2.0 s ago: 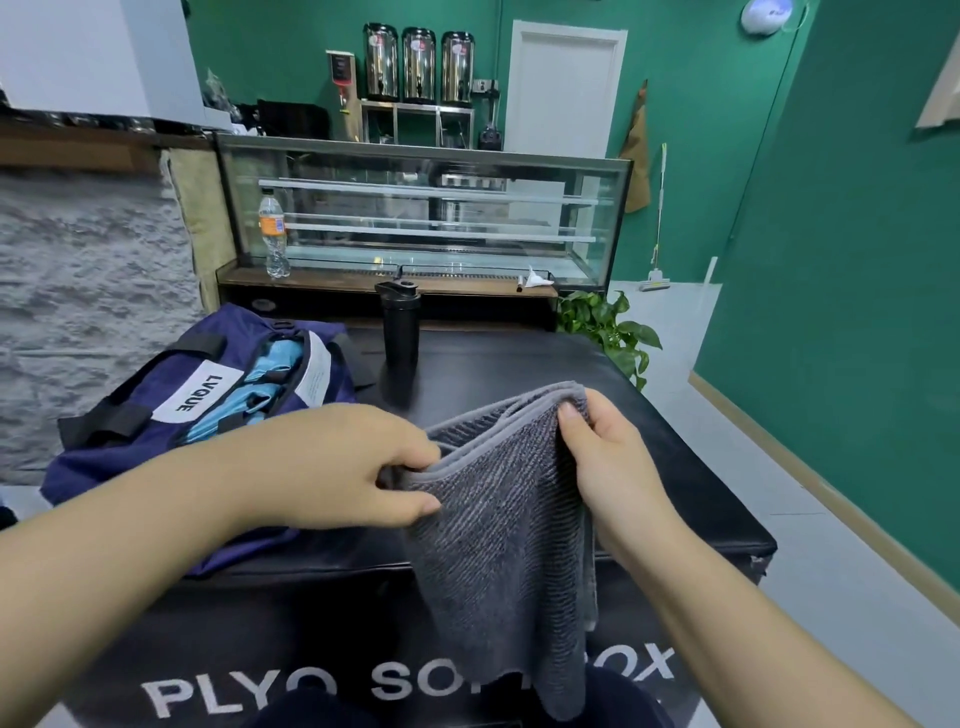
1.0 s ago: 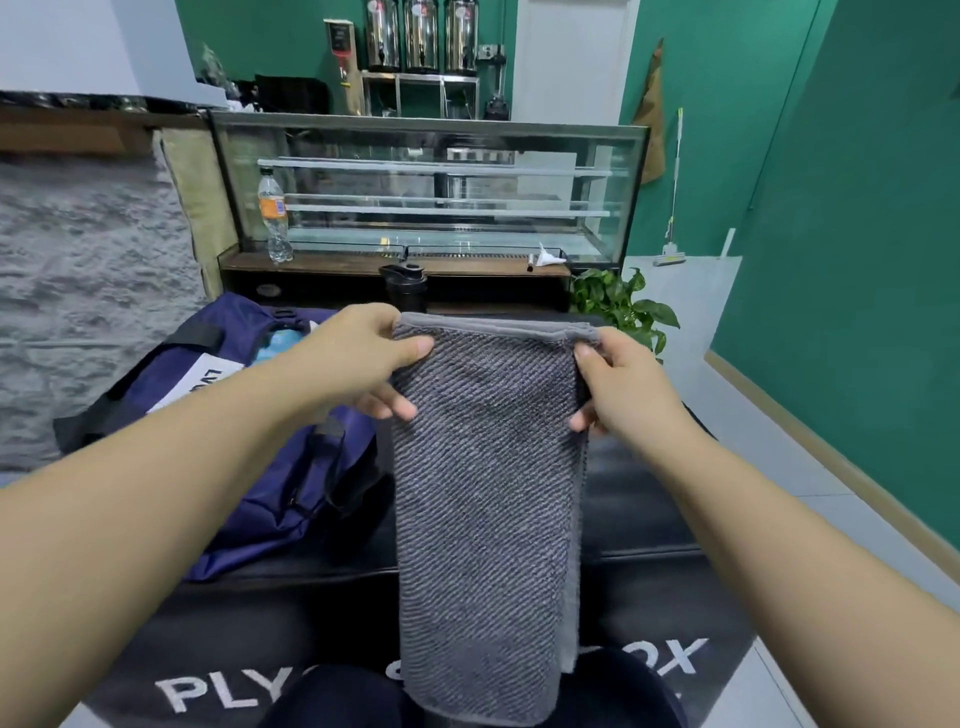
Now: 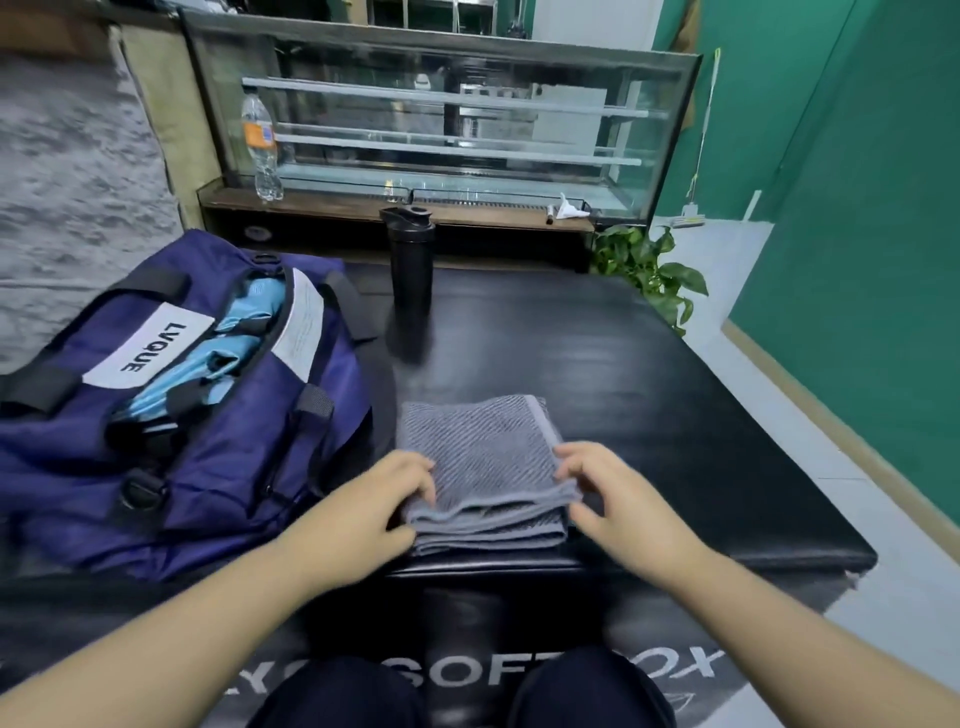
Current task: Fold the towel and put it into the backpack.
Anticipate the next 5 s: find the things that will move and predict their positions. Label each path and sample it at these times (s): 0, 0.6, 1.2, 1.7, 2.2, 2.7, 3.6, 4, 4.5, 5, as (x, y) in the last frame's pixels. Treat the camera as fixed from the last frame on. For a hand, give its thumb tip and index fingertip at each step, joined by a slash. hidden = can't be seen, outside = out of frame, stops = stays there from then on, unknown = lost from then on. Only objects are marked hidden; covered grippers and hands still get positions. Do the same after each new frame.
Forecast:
gray striped towel: (483, 468) (480, 477) (487, 484) (484, 513) (478, 517) (478, 522) (366, 354) (378, 320) (267, 297) (113, 327)
purple duffel bag: (187, 413) (187, 413) (187, 413) (187, 413) (187, 413) (187, 413) (174, 396) (143, 393) (110, 402) (45, 450)
left hand: (409, 532)/(436, 508) (437, 448)/(440, 407) (424, 482)/(442, 457) (445, 629)/(458, 552) (448, 520)/(415, 477) (456, 515)/(425, 477) (192, 468)/(187, 452) (153, 508)/(128, 508) (125, 502)/(129, 510) (111, 514)/(161, 473)
right hand: (572, 507)/(550, 486) (533, 478)/(551, 448) (527, 489)/(583, 424) (617, 498)/(605, 439) (492, 580)/(483, 490) (477, 594)/(496, 487) (384, 372)/(397, 324) (389, 321)/(397, 296) (305, 283)/(310, 271) (138, 313)/(199, 305)

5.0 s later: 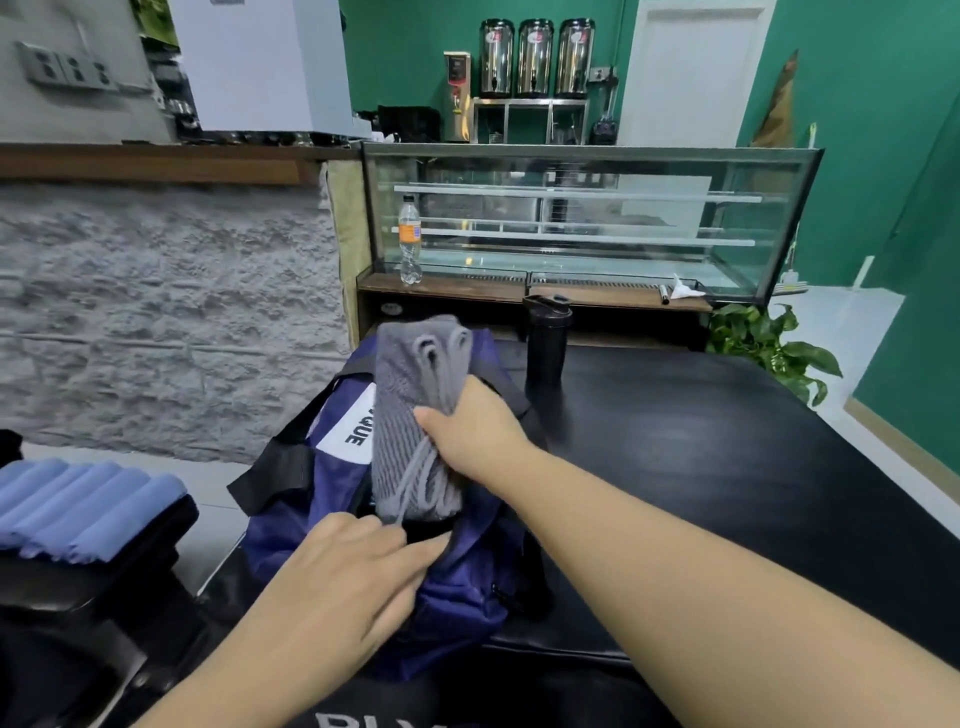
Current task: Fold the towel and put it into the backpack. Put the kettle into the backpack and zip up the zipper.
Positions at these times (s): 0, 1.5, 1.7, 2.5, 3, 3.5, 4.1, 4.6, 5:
gray striped towel: (415, 420) hidden (423, 565) (423, 565) hidden hidden hidden hidden hidden
purple duffel bag: (387, 518) (430, 505) (416, 508) (407, 501) (478, 509) (540, 513) (528, 501) (496, 487) (493, 468)
left hand: (424, 574)/(447, 542) (408, 523)/(386, 525) (395, 515)/(391, 492) (344, 412)/(366, 397) (433, 398)/(476, 406) (491, 403)/(513, 407) (554, 409)/(554, 408) (535, 412)/(529, 405) (557, 430)/(545, 410)
right hand: (415, 405)/(443, 396) (393, 545)/(390, 536) (454, 455)/(449, 455) (489, 448)/(525, 454) (392, 469)/(397, 490) (477, 451)/(462, 420) (573, 415)/(570, 400) (548, 354)/(563, 334) (541, 334)/(567, 284)

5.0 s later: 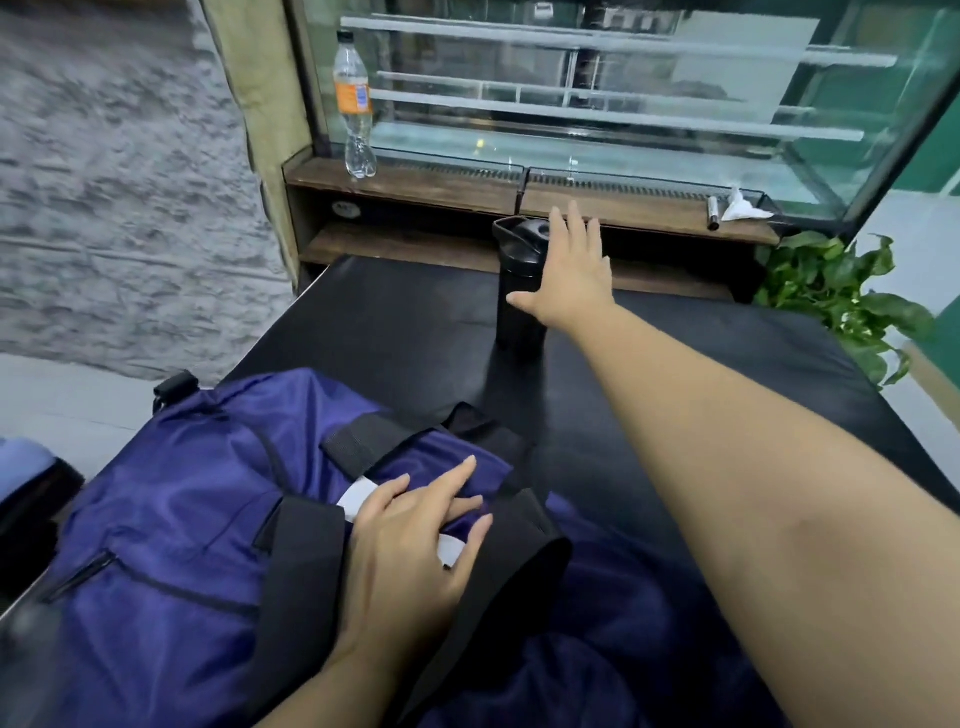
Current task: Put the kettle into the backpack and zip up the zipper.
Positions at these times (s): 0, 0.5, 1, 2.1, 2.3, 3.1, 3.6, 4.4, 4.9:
purple duffel bag: (367, 578) (384, 569) (408, 601) outside outside outside outside hidden hidden
black shaker bottle: (521, 288) (525, 284) (565, 321) outside outside outside outside outside hidden
left hand: (487, 517)/(479, 461) (493, 523)/(487, 464) (487, 521)/(486, 474) outside outside outside outside unknown
right hand: (508, 295)/(561, 209) (501, 283)/(564, 231) (538, 331)/(600, 283) outside outside outside unknown

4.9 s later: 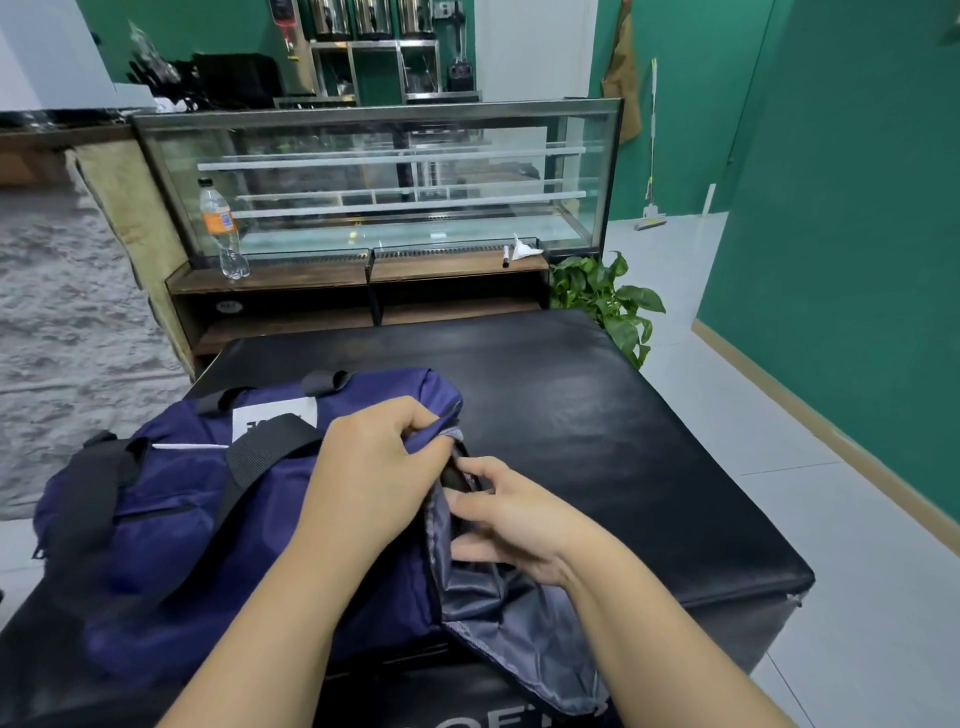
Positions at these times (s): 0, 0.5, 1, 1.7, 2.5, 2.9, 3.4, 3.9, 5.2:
purple duffel bag: (255, 518) (262, 521) (266, 525) (266, 534) (334, 518) (340, 524) (346, 518) (370, 513) (387, 521)
left hand: (449, 430)/(436, 450) (465, 455)/(443, 480) (481, 488)/(476, 491) (471, 490)/(472, 504) (523, 474)/(538, 401) (421, 420)/(443, 391) (203, 454)/(225, 427) (161, 496)/(167, 461) (139, 511)/(164, 480)
right hand: (440, 496)/(447, 466) (434, 517)/(427, 523) (440, 521)/(430, 512) (577, 570)/(575, 578) (528, 431)/(546, 443) (523, 412)/(541, 404) (304, 439)/(316, 413) (169, 455)/(186, 444) (180, 473)/(205, 472)

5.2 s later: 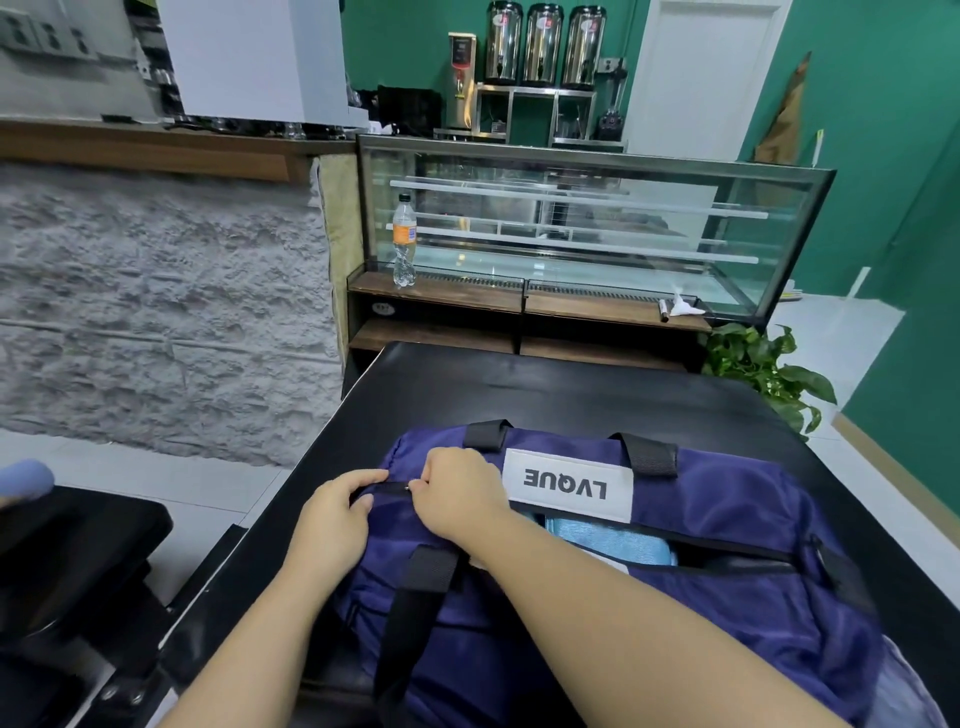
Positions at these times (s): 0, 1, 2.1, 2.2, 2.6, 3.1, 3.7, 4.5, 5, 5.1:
purple duffel bag: (600, 578) (596, 585) (596, 592) (593, 592) (638, 611) (574, 579) (670, 589) (594, 575) (578, 575) (577, 574)
left hand: (362, 496)/(386, 473) (486, 464)/(499, 449) (604, 524)/(622, 528) (603, 524)/(623, 517) (870, 552)/(893, 544) (858, 588)/(858, 601) outside/(924, 591) (876, 628)/(854, 620) (883, 638)/(852, 619) (885, 639)/(852, 621)
right hand: (415, 472)/(428, 476) (653, 491)/(672, 522) (842, 553)/(884, 601) (840, 555)/(850, 589) (921, 604)/(901, 606) (898, 723)/(911, 698) (851, 630)/(849, 648) (765, 584)/(738, 572) (753, 591)/(762, 596) (757, 592)/(762, 588)

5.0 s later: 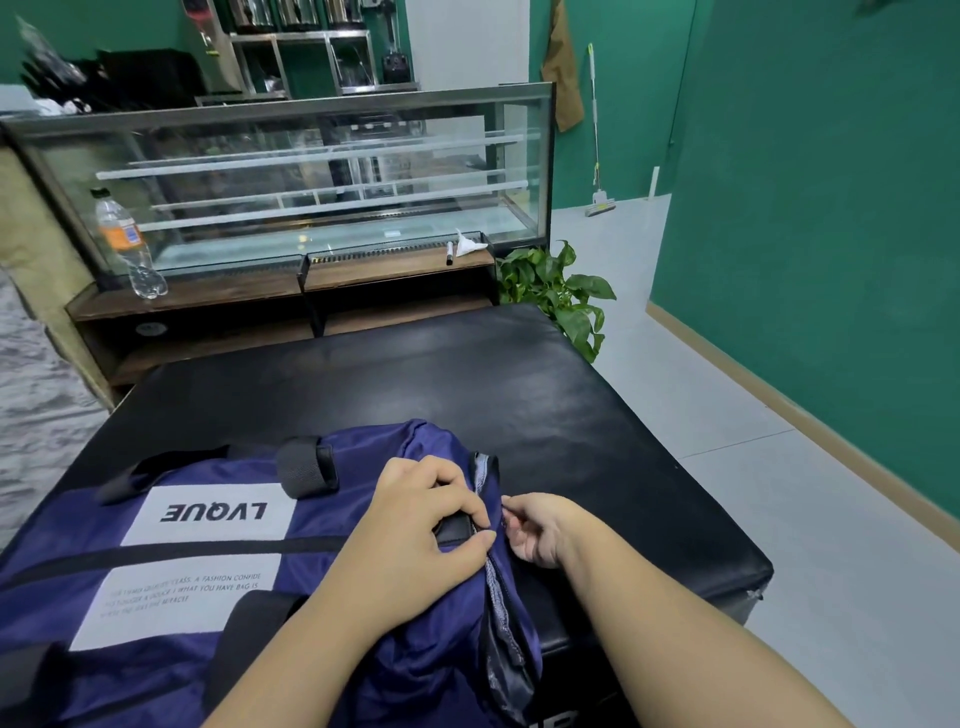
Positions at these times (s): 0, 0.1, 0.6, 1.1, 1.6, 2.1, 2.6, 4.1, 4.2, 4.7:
purple duffel bag: (262, 585) (263, 584) (262, 583) (262, 578) (264, 580) (258, 582) (261, 580) (260, 590) (257, 592) (222, 628)
left hand: (496, 542)/(490, 528) (497, 542)/(490, 530) (495, 539)/(489, 526) (495, 528)/(498, 515) (478, 489)/(481, 463) (479, 466)/(505, 450) (487, 448)/(517, 457) (480, 572)/(478, 568) (484, 558)/(482, 562) (438, 581)/(460, 553)
right hand: (505, 506)/(503, 511) (509, 506)/(504, 503) (501, 491)/(513, 505) (482, 422)/(492, 447) (493, 448)/(498, 468) (497, 490)/(497, 499) (528, 457)/(521, 479) (534, 651)/(526, 656) (537, 673)/(534, 682) (528, 673)/(517, 660)

